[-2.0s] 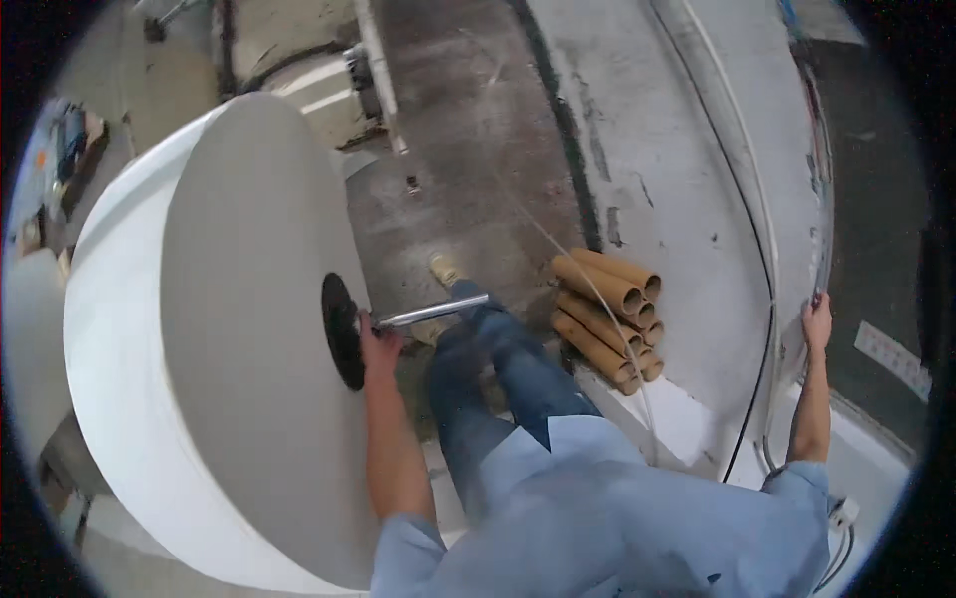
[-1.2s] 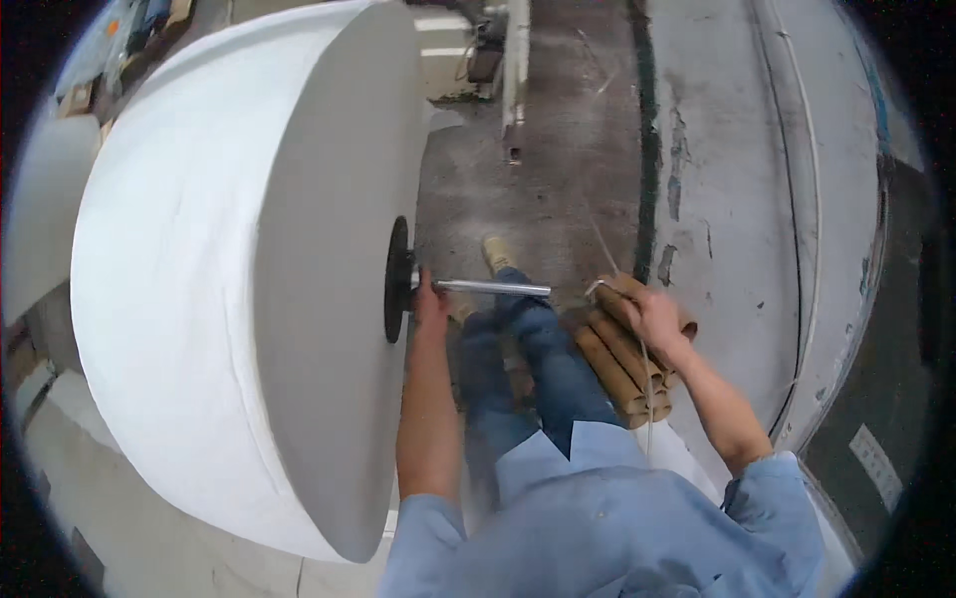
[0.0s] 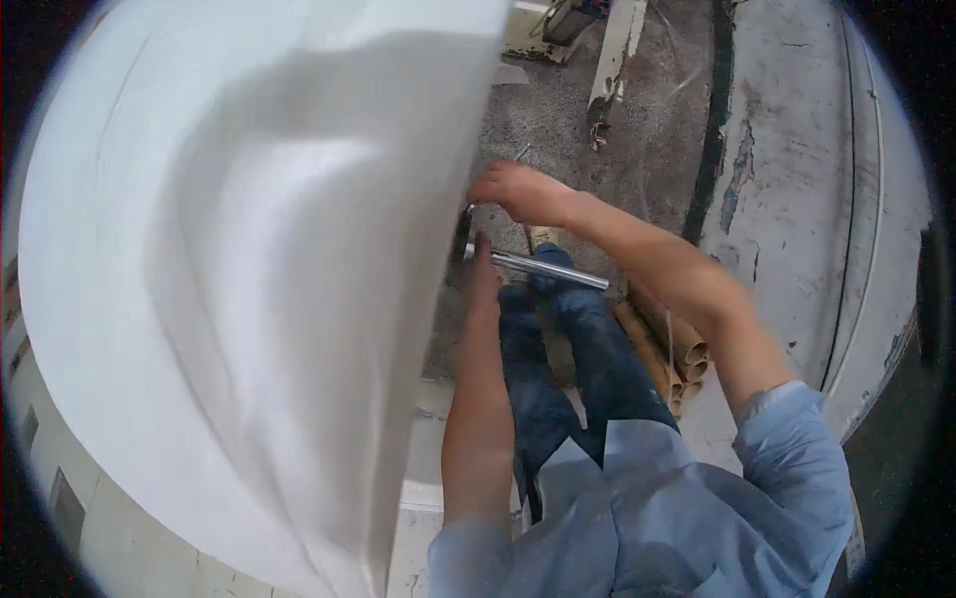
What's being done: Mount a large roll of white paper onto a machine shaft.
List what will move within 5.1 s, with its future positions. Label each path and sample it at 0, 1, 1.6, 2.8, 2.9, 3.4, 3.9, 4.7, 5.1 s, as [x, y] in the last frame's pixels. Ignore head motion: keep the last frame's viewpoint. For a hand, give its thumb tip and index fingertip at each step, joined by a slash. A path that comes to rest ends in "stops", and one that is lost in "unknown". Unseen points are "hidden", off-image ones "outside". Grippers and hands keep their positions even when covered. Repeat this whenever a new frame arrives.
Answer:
metal hex key: [515, 158] [467, 209] [472, 194] hidden hidden hidden hidden hidden hidden
left hand: [485, 232]/[473, 247] [473, 239]/[483, 264] [474, 233]/[488, 254] [479, 231]/[485, 250] [478, 233]/[485, 252] [477, 237]/[487, 261] [465, 241]/[478, 245] [462, 245]/[466, 236] [427, 260]/[433, 250]
right hand: [502, 200]/[475, 198] [488, 212]/[475, 205] [491, 201]/[487, 188] [487, 207]/[472, 201] [486, 208]/[471, 202] [485, 206]/[464, 203] [485, 209]/[462, 207] [466, 225]/[475, 221] [474, 225]/[476, 218]

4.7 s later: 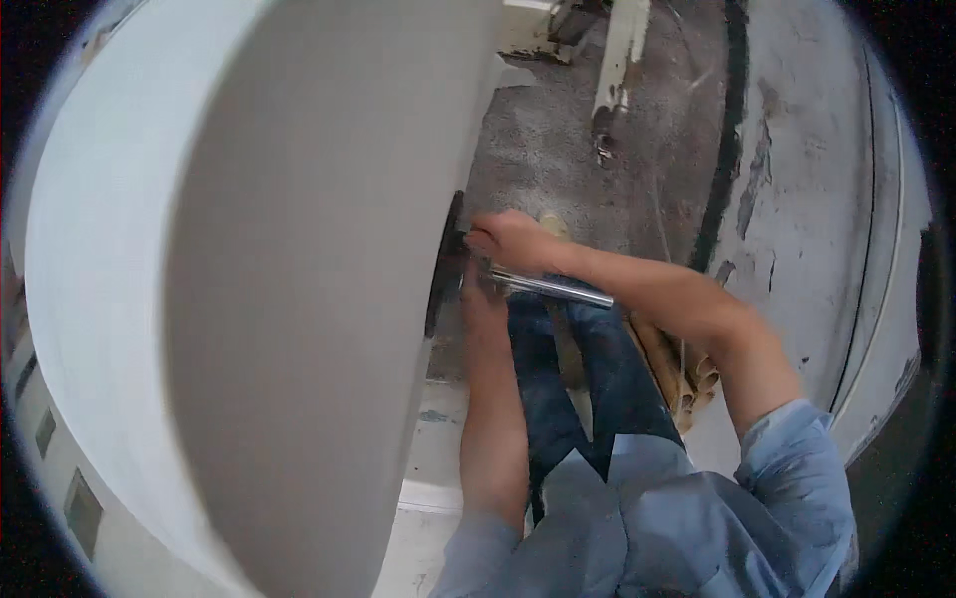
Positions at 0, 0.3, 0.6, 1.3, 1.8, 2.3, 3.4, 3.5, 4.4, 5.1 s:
black flange disc: [447, 263] hidden hidden hidden [457, 259] [454, 263] [457, 286] stops
metal hex key: hidden hidden hidden hidden [482, 249] [477, 256] [592, 264] [620, 283] [721, 404] [553, 320]
left hand: [466, 259]/[472, 248] [433, 273]/[439, 262] [432, 281]/[440, 270] [461, 268]/[472, 264] [480, 256]/[497, 255] [489, 266]/[494, 265] [471, 356]/[464, 337] [505, 381]/[498, 359] [272, 509]/[215, 495] [284, 532]/[213, 509]
right hand: [468, 240]/[478, 236] [477, 240]/[479, 232] [487, 236]/[487, 226] [503, 286]/[508, 276] [491, 262]/[490, 282] [481, 275]/[483, 286] [598, 277]/[605, 283] [628, 307]/[631, 307] [715, 428]/[711, 420] [569, 334]/[573, 327]

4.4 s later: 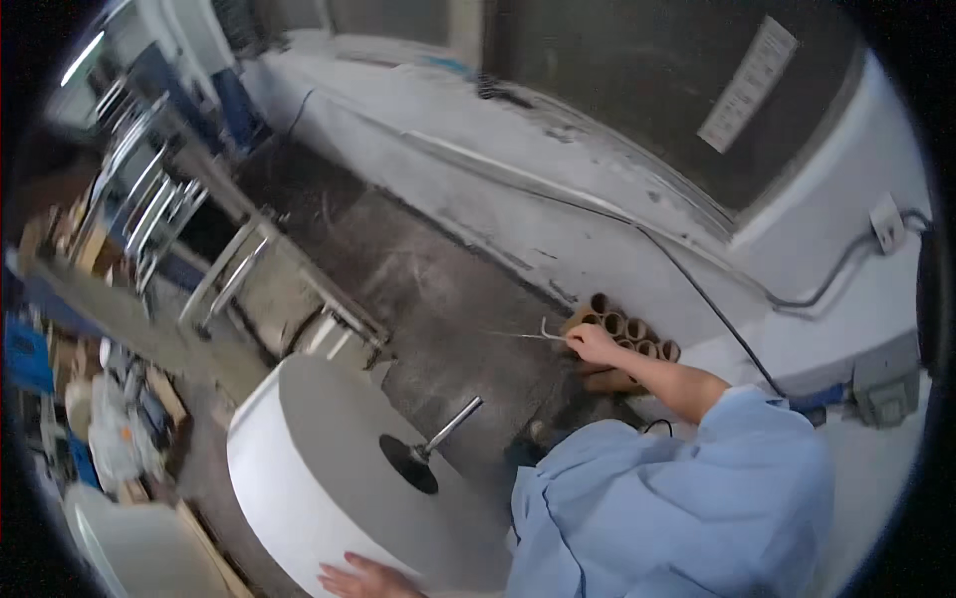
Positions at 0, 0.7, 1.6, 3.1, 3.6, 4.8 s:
metal hex key: [551, 333] [440, 421] [399, 424] hidden hidden [513, 397]
right hand: [571, 340]/[572, 341] [450, 417]/[455, 414] [410, 414]/[406, 415] [410, 405]/[408, 407] [412, 408]/[410, 407] [521, 399]/[524, 399]

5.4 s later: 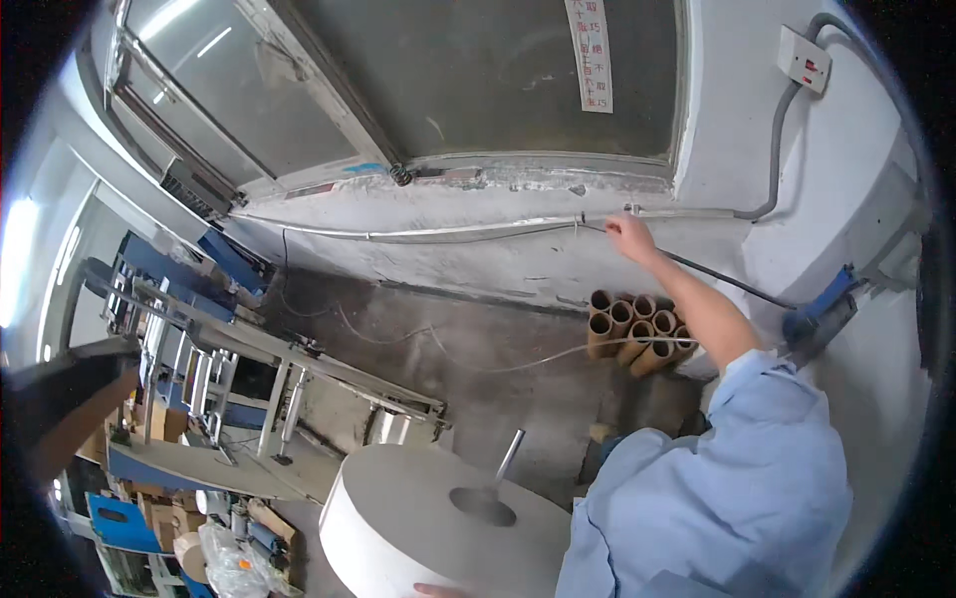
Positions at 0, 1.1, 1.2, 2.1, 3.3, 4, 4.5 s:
large white paper roll: [433, 526] [443, 558] [449, 559] [454, 534] [426, 476] [427, 458] [418, 524]
steel shaft: [509, 456] [509, 456] [504, 461] [505, 446] [410, 545] [407, 539] [451, 436]
black flange disc: [482, 505] [482, 505] [481, 505] [479, 487] hidden hidden [424, 471]
left hand: [423, 591]/[406, 593] [420, 579]/[403, 597] [422, 580]/[404, 597] outside [374, 573]/[384, 583] [366, 551]/[370, 563] [344, 569]/[359, 579]
right hand: [611, 229]/[607, 226] [529, 485]/[518, 474] [521, 538]/[501, 521] [451, 578]/[440, 541] [369, 522]/[378, 499] [357, 501]/[371, 474] [404, 504]/[412, 503]

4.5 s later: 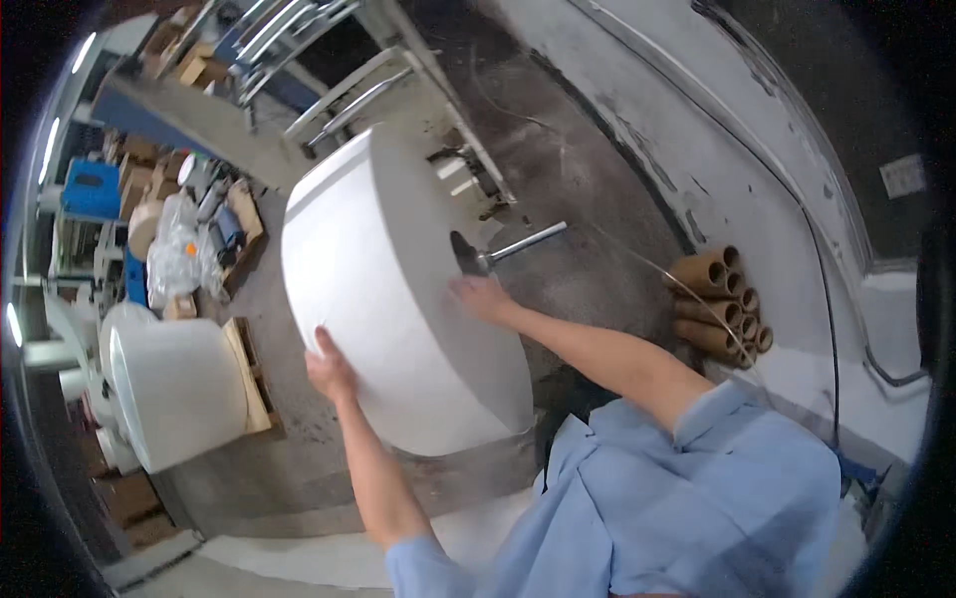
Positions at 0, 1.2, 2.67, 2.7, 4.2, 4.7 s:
thin translucent hose: [657, 269] [590, 173] [605, 206] [610, 196] [696, 241] hidden
left hand: [320, 328]/[323, 346] [295, 329]/[272, 344] [300, 410]/[279, 416] [301, 400]/[281, 406] [303, 286]/[288, 315] [314, 289]/[291, 317]
right hand: [451, 286]/[454, 289] [598, 208]/[603, 212] [619, 216]/[617, 215] [621, 209]/[619, 208] [724, 154]/[727, 153] [580, 244]/[581, 235]

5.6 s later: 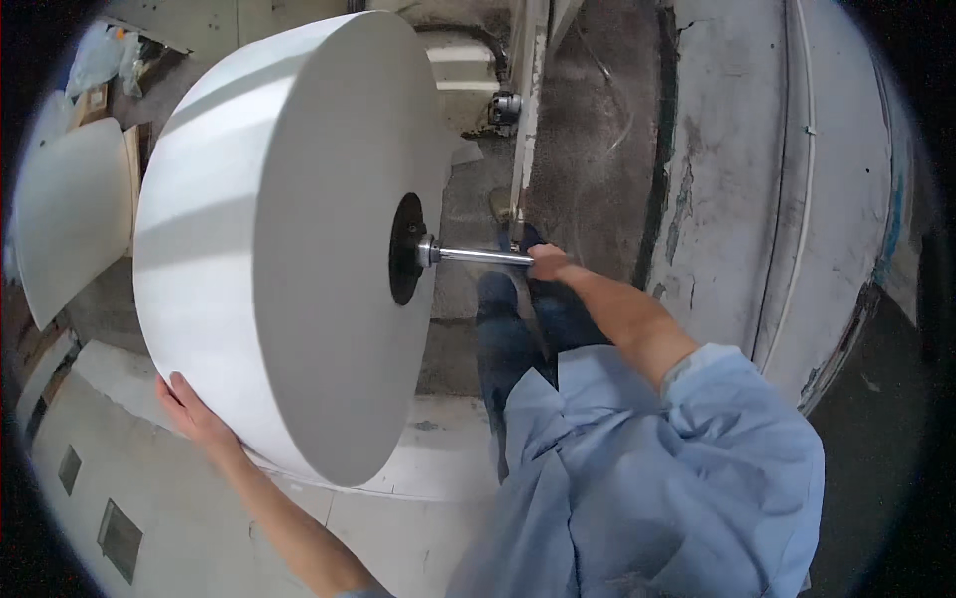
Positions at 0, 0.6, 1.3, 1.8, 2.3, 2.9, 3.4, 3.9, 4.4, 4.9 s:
large white paper roll: [291, 247] [301, 244] [362, 258] stops
steel shaft: [482, 256] [507, 236] [275, 238] stops
black flange disc: [406, 248] [428, 233] [434, 227] [434, 227] hidden hidden hidden hidden hidden hidden
left hand: [171, 376]/[163, 369] [201, 382]/[177, 382] [475, 464]/[457, 454] [515, 455]/[512, 451] [437, 459]/[439, 455] [342, 440]/[348, 435] [288, 426]/[294, 424] [221, 376]/[223, 374] [172, 206]/[173, 216] [218, 11]/[238, 4]
right hand: [530, 271]/[533, 258] [570, 250]/[572, 239] [408, 362]/[400, 309] [327, 350]/[375, 269] [431, 237]/[447, 186] [402, 349]/[433, 306] [252, 427]/[246, 420] [170, 315]/[171, 308] [259, 416]/[283, 429] [278, 410]/[298, 418]

